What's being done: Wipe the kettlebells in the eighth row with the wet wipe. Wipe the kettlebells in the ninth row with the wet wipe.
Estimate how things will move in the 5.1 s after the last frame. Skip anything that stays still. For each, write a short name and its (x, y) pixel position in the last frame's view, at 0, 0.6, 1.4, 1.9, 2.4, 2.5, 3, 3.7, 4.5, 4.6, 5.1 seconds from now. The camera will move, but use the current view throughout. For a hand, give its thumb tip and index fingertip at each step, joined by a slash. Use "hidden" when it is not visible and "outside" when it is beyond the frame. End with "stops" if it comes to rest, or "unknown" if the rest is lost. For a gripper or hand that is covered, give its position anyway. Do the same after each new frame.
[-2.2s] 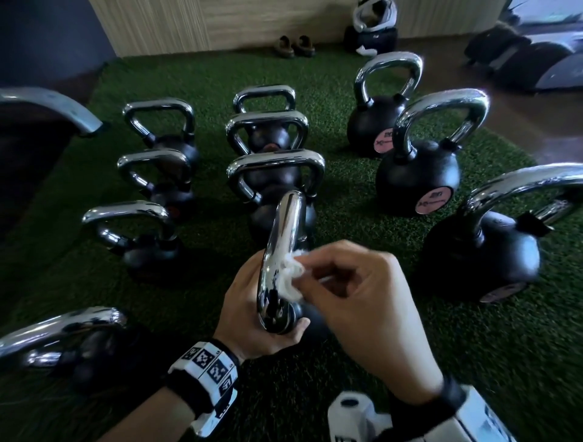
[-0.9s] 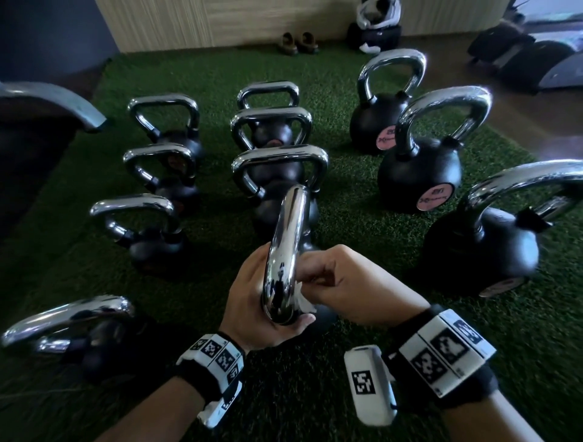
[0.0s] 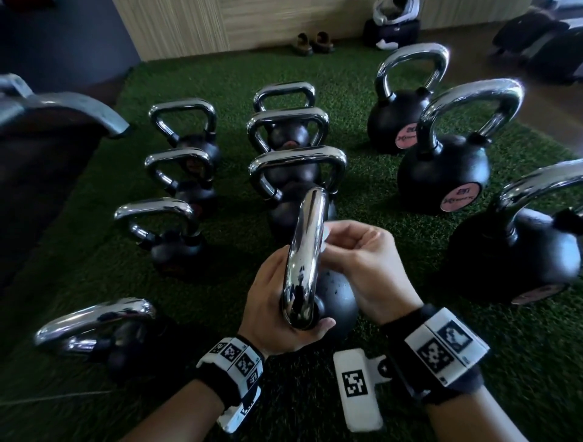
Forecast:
white wet wipe: (325, 237) (329, 207) (327, 194) (355, 215) (379, 239) (421, 231) outside outside outside outside outside
black kettlebell with chrome handle: (524, 242) (524, 242) (524, 242) (524, 242) (524, 242) (524, 242) (564, 227) (549, 228) (541, 232) (546, 231) (561, 228)
left hand: (336, 321)/(319, 259) (338, 315)/(307, 242) (328, 291)/(298, 215) (290, 290)/(318, 218) (286, 272)/(329, 197) (325, 255)/(366, 175) (551, 251)/(476, 191) (548, 241)/(456, 215) (545, 241)/(472, 234) (551, 238)/(471, 232) (560, 236)/(477, 227)
right hand: (308, 253)/(313, 238) (319, 212)/(330, 210) (336, 195)/(311, 179) (346, 222)/(328, 196) (375, 243)/(363, 206) (413, 238)/(402, 198) outside outside outside outside outside

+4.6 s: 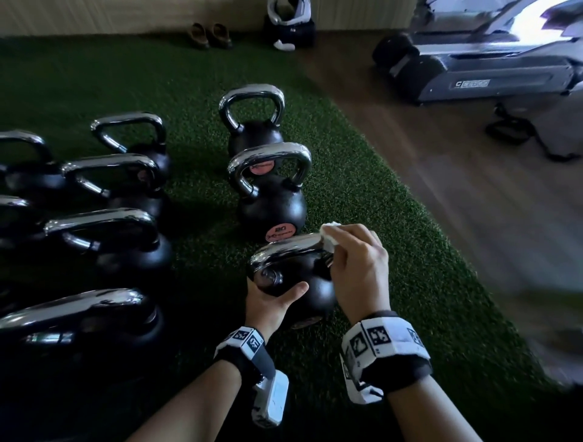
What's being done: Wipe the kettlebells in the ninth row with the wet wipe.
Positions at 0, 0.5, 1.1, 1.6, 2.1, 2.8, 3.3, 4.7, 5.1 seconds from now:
white wet wipe: (329, 235) (352, 253) (337, 286) (316, 271) (317, 242) (246, 253) (249, 280) (280, 233) (292, 232)
left hand: (306, 283)/(274, 269) (307, 283)/(274, 267) (285, 291)/(289, 303) (316, 267)/(323, 267) (309, 255)/(317, 238) (242, 256)/(253, 249) (265, 282)/(267, 274) (284, 223)/(292, 234) (291, 232)/(289, 229)
right hand: (342, 245)/(325, 228) (353, 245)/(354, 234) (342, 295)/(341, 277) (327, 280)/(339, 265) (318, 262)/(333, 257) (320, 265)/(335, 259) (316, 268)/(326, 260) (303, 280)/(307, 254) (295, 282)/(306, 255)

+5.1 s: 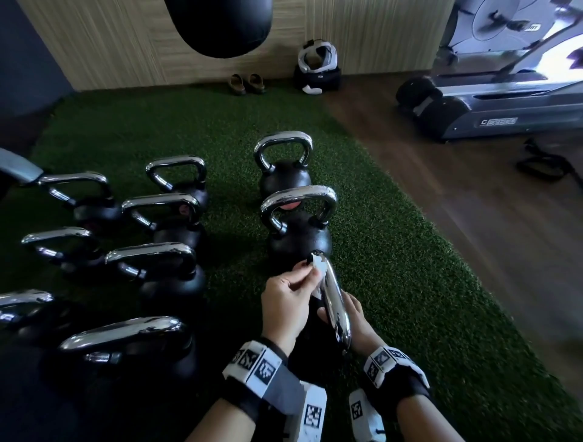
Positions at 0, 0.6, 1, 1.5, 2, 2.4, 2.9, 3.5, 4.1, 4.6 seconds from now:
white wet wipe: (319, 270) (324, 315) (329, 345) (303, 321) (309, 312) (358, 285) (366, 291) (337, 271) (342, 260) (333, 254)
black kettlebell with chrome handle: (323, 310) (321, 308) (319, 308) (322, 310) (322, 310) (327, 312) (325, 309) (319, 309) (319, 307) (319, 296)
left hand: (318, 270)/(316, 266) (329, 325)/(330, 314) (331, 356)/(331, 340) (300, 318)/(298, 312) (304, 296)/(312, 300) (335, 361)/(300, 296) (341, 344)/(322, 288) (330, 350)/(319, 283) (328, 346)/(315, 278) (327, 339)/(323, 277)
right hand: (320, 317)/(330, 290) (328, 315)/(333, 289) (321, 317)/(330, 289) (354, 306)/(348, 292) (313, 320)/(309, 295) (358, 286)/(362, 277) (363, 291)/(372, 285) (340, 277)/(335, 265) (343, 267)/(339, 253) (343, 257)/(333, 248)

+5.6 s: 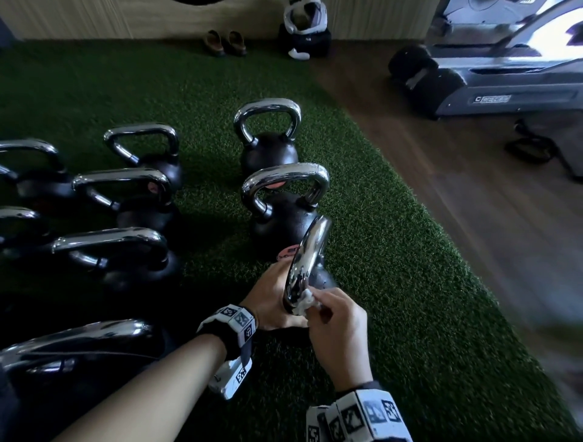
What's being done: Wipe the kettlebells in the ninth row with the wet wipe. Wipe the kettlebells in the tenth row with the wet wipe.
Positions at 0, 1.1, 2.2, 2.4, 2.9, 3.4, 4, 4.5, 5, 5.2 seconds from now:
white wet wipe: (305, 302) (275, 322) hidden hidden hidden hidden hidden hidden (333, 170) (337, 156)
black kettlebell with chrome handle: (305, 273) (303, 299) (304, 301) (304, 302) (307, 300) (305, 304) (312, 309) (309, 298) stops
left hand: (312, 321)/(312, 264) (313, 353)/(309, 287) (313, 350)/(303, 277) (314, 349)/(302, 275) (313, 353)/(303, 277) (322, 313)/(305, 291) (295, 319)/(332, 274) (272, 228)/(261, 233) (277, 227)/(263, 229) (284, 217)/(255, 208)
right hand: (307, 298)/(300, 300) (303, 330)/(293, 330) (319, 269)/(323, 274) (325, 261)/(324, 268) (325, 266)/(323, 277) (318, 261)/(310, 259) (353, 283)/(340, 264) (367, 252)/(347, 233) (336, 164)/(330, 165) (320, 161)/(319, 157)

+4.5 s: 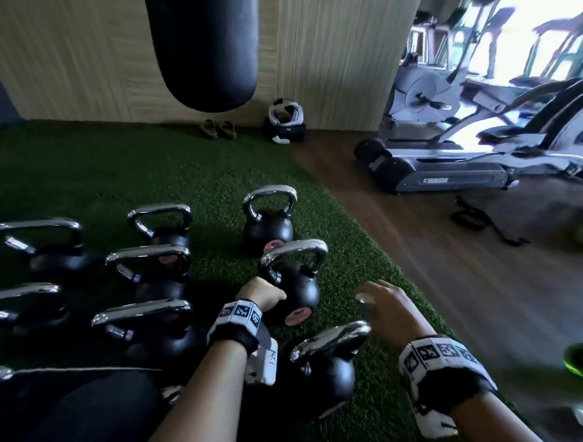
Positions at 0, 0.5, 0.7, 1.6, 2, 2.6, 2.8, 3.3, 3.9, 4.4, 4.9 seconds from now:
white wet wipe: hidden (341, 250) (340, 239) hidden hidden (327, 262) (323, 270) (329, 260) (307, 245) (299, 240) (283, 246)
black kettlebell with chrome handle: (291, 283) (293, 285) (294, 285) (291, 286) (292, 286) (293, 284) (294, 283) (298, 272) (298, 272) (294, 285) (294, 285)
left hand: (291, 295)/(278, 300) (289, 294)/(275, 296) (294, 284)/(265, 277) (293, 288)/(279, 285) (292, 290)/(277, 283) (293, 292)/(280, 276) (294, 290)/(281, 274) (263, 248)/(265, 237) (305, 242)/(307, 234) (296, 239)/(297, 240) (280, 250)/(278, 240)
right hand: (370, 313)/(353, 298) (343, 246)/(338, 246) (328, 242)/(326, 239) (317, 247)/(308, 238) (328, 250)/(320, 235) (326, 264)/(317, 255) (321, 273)/(315, 273) (335, 265)/(326, 253) (309, 242)/(317, 236) (315, 283)/(310, 264) (306, 274)/(306, 271)

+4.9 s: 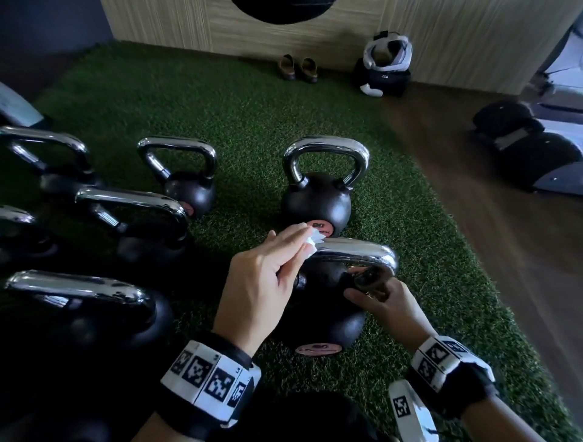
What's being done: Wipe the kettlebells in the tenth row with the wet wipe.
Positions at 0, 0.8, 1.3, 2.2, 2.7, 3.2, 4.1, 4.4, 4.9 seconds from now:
white wet wipe: (313, 241) (275, 282) (287, 264) (306, 234) (308, 219) (313, 219) (318, 316) (311, 309) (327, 231)
black kettlebell with chrome handle: (326, 299) (324, 299) (327, 290) (314, 288) (313, 288) (313, 288) (317, 287) (314, 285) (340, 298)
left hand: (306, 247)/(307, 227) (285, 290)/(289, 294) (294, 263)/(292, 264) (310, 245)/(310, 245) (305, 229)/(316, 232) (310, 233)/(316, 221) (309, 307)/(323, 309) (302, 300)/(317, 296) (321, 241)/(316, 221)
right hand: (347, 293)/(351, 282) (345, 298)/(351, 273) (353, 320)/(368, 312) (310, 271)/(311, 254) (314, 272)/(315, 255) (319, 274)/(315, 259) (313, 276)/(317, 259) (319, 272)/(317, 256) (337, 245)/(335, 214)

